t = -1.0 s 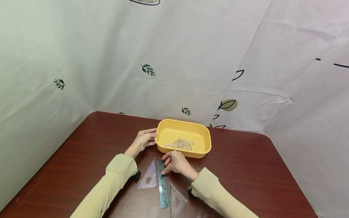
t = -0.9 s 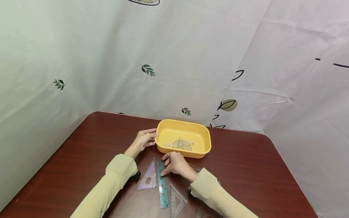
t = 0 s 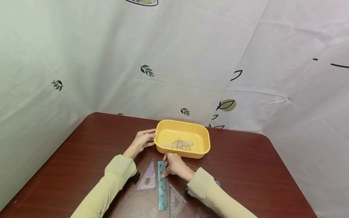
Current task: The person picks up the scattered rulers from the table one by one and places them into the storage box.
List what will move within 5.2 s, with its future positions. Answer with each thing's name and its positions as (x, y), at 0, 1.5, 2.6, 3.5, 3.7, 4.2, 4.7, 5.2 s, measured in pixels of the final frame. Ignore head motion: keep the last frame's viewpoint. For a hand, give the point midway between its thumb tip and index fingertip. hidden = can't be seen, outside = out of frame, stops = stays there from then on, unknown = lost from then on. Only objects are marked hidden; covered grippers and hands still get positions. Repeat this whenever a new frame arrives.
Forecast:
teal straight ruler: (162, 185) (160, 186) (173, 146) (181, 141) (180, 142) (178, 143) stops
right hand: (160, 173) (157, 166) (183, 133) (190, 134) (187, 137) (185, 142) (185, 141) (183, 139)

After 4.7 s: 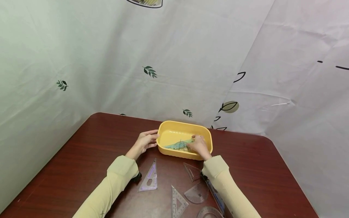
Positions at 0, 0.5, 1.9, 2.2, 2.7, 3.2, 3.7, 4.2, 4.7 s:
right hand: (187, 142) (185, 140) (158, 156) (152, 162) (151, 166) (150, 169) (150, 172) (150, 171) (150, 168)

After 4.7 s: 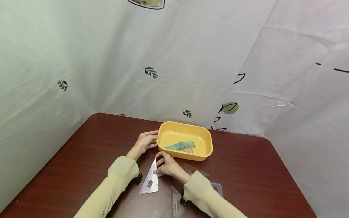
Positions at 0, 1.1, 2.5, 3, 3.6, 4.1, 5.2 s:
purple set square: (151, 180) (170, 178) (183, 142) (185, 145) stops
right hand: (151, 168) (167, 166) (186, 137) (185, 143) (185, 143) (185, 144) (187, 142)

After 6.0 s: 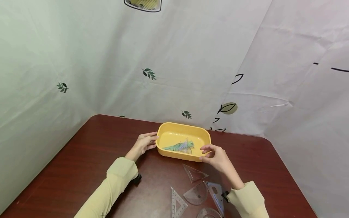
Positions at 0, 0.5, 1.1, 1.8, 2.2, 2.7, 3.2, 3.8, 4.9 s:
small clear set square: (194, 173) (194, 173) (193, 174) (193, 173) (193, 171) (194, 171) (194, 171) (192, 163) (183, 143)
right hand: (199, 156) (197, 171) (193, 176) (193, 179) (193, 177) (194, 176) (195, 173) (195, 165) (185, 143)

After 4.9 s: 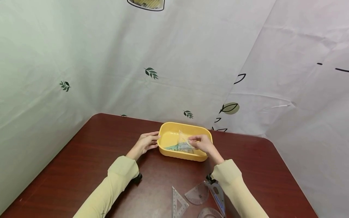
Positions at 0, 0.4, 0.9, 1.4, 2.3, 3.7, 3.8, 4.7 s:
right hand: (187, 142) (185, 146) (185, 149) (186, 148) (185, 146) (192, 140) (193, 141) (198, 182)

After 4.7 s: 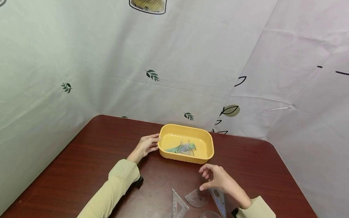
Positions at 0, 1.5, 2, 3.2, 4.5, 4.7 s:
clear semicircular protractor: (198, 197) (198, 197) (198, 196) (200, 178) (193, 146) (190, 147)
right hand: (198, 184) (202, 198) (202, 195) (205, 171) (195, 142) (193, 143)

